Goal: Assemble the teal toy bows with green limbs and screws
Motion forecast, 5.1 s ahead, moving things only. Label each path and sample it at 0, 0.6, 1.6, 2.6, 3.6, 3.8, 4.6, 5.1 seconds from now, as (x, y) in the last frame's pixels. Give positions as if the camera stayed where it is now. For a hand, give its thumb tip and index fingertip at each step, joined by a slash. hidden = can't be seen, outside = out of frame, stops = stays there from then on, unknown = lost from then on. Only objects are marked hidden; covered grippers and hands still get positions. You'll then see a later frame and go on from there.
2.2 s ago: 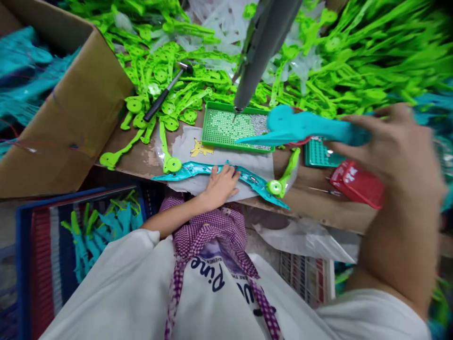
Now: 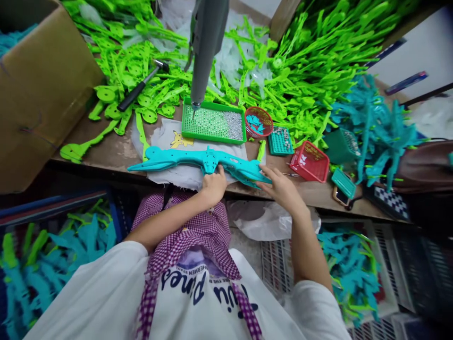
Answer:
small teal battery cover: hidden hidden hidden hidden hidden hidden (238, 149) (228, 159)
left hand: (227, 182)/(218, 164) (227, 181)/(218, 164) (228, 184)/(220, 165) (187, 166)/(189, 157) (192, 163)/(192, 157) stops
right hand: (261, 179)/(259, 164) (254, 183)/(255, 172) (231, 170)/(227, 162) (229, 175)/(227, 164) (234, 155)/(226, 150) (259, 122)/(254, 122) (238, 149)/(234, 150) (229, 159)/(225, 163)

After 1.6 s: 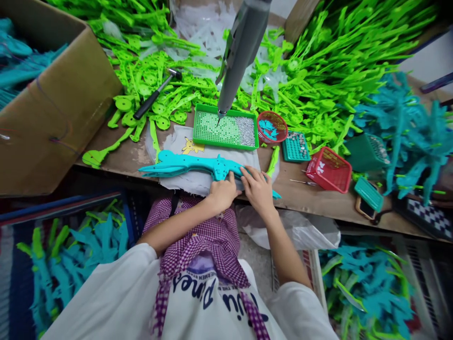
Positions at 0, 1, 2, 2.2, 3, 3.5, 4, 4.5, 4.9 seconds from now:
gray electric screwdriver: (242, 49) (242, 49) (242, 49) (242, 49) (242, 49) (242, 49) (242, 49) (242, 49) (228, 55)
small teal battery cover: hidden hidden hidden hidden (250, 157) (239, 166) (234, 167) hidden hidden
left hand: (239, 191)/(231, 171) (197, 172)/(200, 163) (202, 169)/(203, 163) stops
right hand: (242, 178)/(238, 168) (240, 182)/(238, 170) (246, 163)/(238, 157) (273, 128)/(268, 127) (251, 157)/(246, 157) (240, 166)/(236, 170) (239, 170)/(238, 163) (227, 68)/(237, 53) (202, 59)/(210, 72)

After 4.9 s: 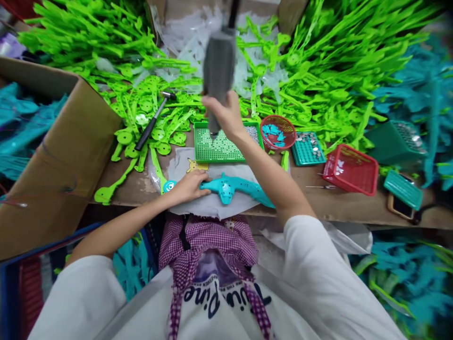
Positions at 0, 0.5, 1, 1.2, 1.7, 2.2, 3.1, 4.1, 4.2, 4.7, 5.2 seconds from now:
gray electric screwdriver: (218, 77) (235, 103) (235, 102) (276, 91) (243, 148) (244, 145) (251, 107) (287, 171) (285, 173) (276, 190) (292, 136)
right hand: (191, 91)/(202, 98) (216, 109)/(212, 118) (221, 104)/(215, 110) (253, 106)/(236, 105) (228, 157)/(220, 158) (230, 155)/(224, 160) (225, 115)/(221, 124) (266, 191)/(245, 180) (263, 190)/(242, 179) (253, 205)/(240, 192) (254, 144)/(236, 138)

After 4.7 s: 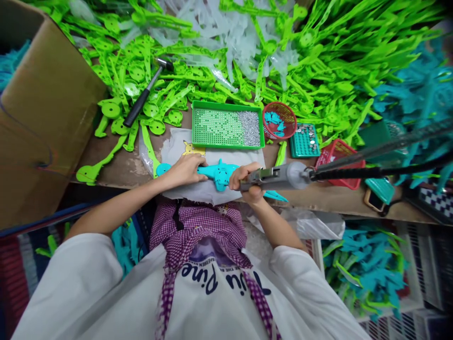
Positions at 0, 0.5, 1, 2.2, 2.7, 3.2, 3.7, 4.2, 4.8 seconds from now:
gray electric screwdriver: (278, 178) (308, 117) (266, 87) (216, 118) (189, 129) (168, 138) (224, 66) (223, 69) (194, 136)
left hand: (205, 178)/(206, 170) (205, 177)/(205, 170) (205, 177)/(206, 169) (155, 172)/(141, 161) (161, 173)/(143, 159) (161, 172)/(143, 158) (156, 192)/(155, 186) stops
right hand: (253, 192)/(239, 179) (265, 125)/(243, 118) (246, 89)/(234, 99) (192, 132)/(174, 127) unknown

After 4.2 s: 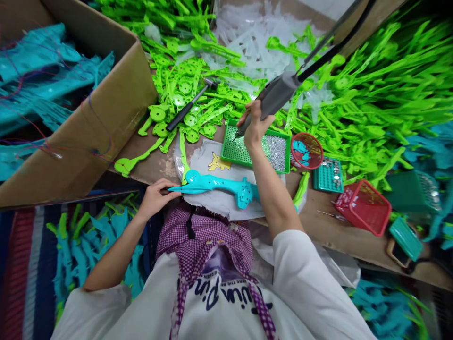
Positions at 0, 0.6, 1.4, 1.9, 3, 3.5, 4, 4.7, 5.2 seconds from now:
gray electric screwdriver: (273, 98) (251, 155) (195, 168) (278, 90) (322, 106) (254, 149) (233, 165) (282, 103) (320, 118)
left hand: (182, 192)/(179, 188) (183, 193)/(180, 187) (182, 192)/(177, 193) (174, 189)/(174, 182) (188, 190)/(180, 176) (214, 189)/(213, 180) (212, 188)/(213, 178) (214, 188)/(214, 177) (219, 188)/(224, 176)
right hand: (255, 99)/(243, 108) (229, 175)/(201, 158) (160, 195)/(173, 186) (261, 102)/(241, 112) (288, 112)/(260, 119) (227, 163)/(216, 158) (198, 178)/(205, 169) (260, 105)/(247, 112) (285, 127)/(260, 129)

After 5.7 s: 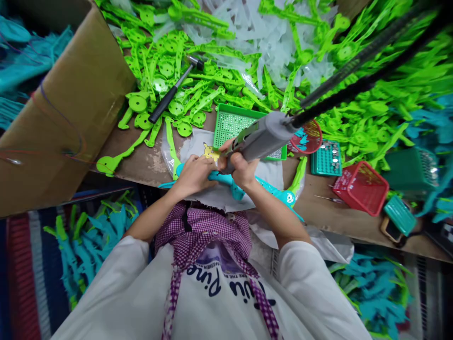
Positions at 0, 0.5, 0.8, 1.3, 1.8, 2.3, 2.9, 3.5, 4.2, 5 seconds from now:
gray electric screwdriver: (260, 140) (271, 127) (265, 54) (261, 55) (366, 163) (340, 169) (343, 158) (326, 112) (418, 176) (344, 173)
right hand: (226, 155)/(219, 151) (252, 124)/(231, 126) (242, 55)/(228, 77) (239, 55)/(229, 68) (329, 172)/(299, 158) (311, 175)/(284, 163) (317, 165)/(290, 159) (303, 112)/(284, 120) (374, 174)/(330, 159) (313, 177)/(287, 170)

